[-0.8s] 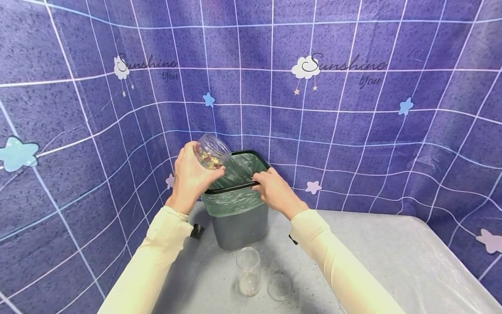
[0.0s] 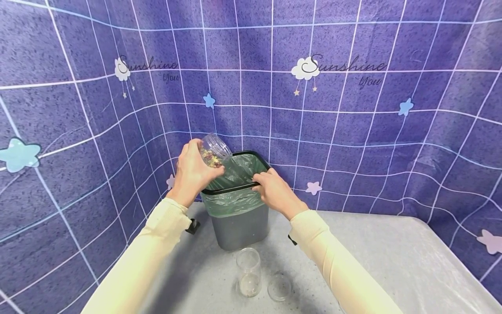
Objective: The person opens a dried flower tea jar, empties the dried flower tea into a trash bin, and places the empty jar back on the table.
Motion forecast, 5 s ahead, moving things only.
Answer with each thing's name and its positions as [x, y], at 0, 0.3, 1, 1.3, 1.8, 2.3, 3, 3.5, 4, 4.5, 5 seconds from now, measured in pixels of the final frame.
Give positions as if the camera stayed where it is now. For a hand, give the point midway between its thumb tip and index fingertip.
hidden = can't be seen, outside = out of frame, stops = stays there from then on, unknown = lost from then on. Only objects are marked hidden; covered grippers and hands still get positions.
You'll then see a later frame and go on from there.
clear plastic jar: [213, 152] [214, 151] [213, 152] [212, 152] [212, 153] [213, 155] [216, 158] [216, 158] [219, 159] stops
dried flower tea: [210, 158] [211, 158] [209, 158] [210, 159] [210, 159] [211, 160] [215, 166] [217, 166] stops

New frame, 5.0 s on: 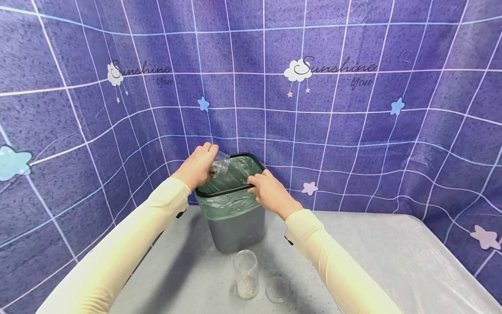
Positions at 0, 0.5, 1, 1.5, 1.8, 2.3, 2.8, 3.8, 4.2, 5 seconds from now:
clear plastic jar: [217, 163] [218, 164] [220, 165] [222, 166] [224, 167] [224, 168] [222, 168] [220, 159] [217, 156] [226, 149]
left hand: [205, 163] [207, 162] [209, 161] [213, 162] [216, 161] [219, 162] [218, 162] [208, 158] [206, 157] [219, 155]

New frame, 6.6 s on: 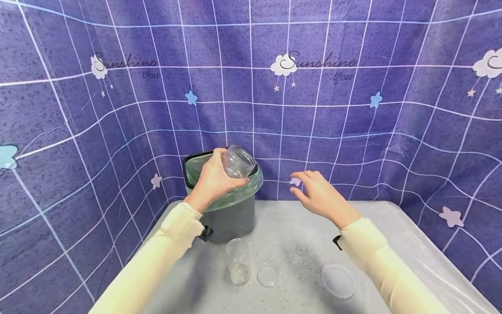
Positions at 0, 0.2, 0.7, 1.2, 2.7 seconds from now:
clear plastic jar: [238, 163] [241, 168] [257, 178] [278, 194] [306, 263]
left hand: [233, 166] [237, 171] [253, 182] [274, 197] [300, 265]
right hand: [286, 184] [298, 189] [316, 200] [324, 205] [329, 217]

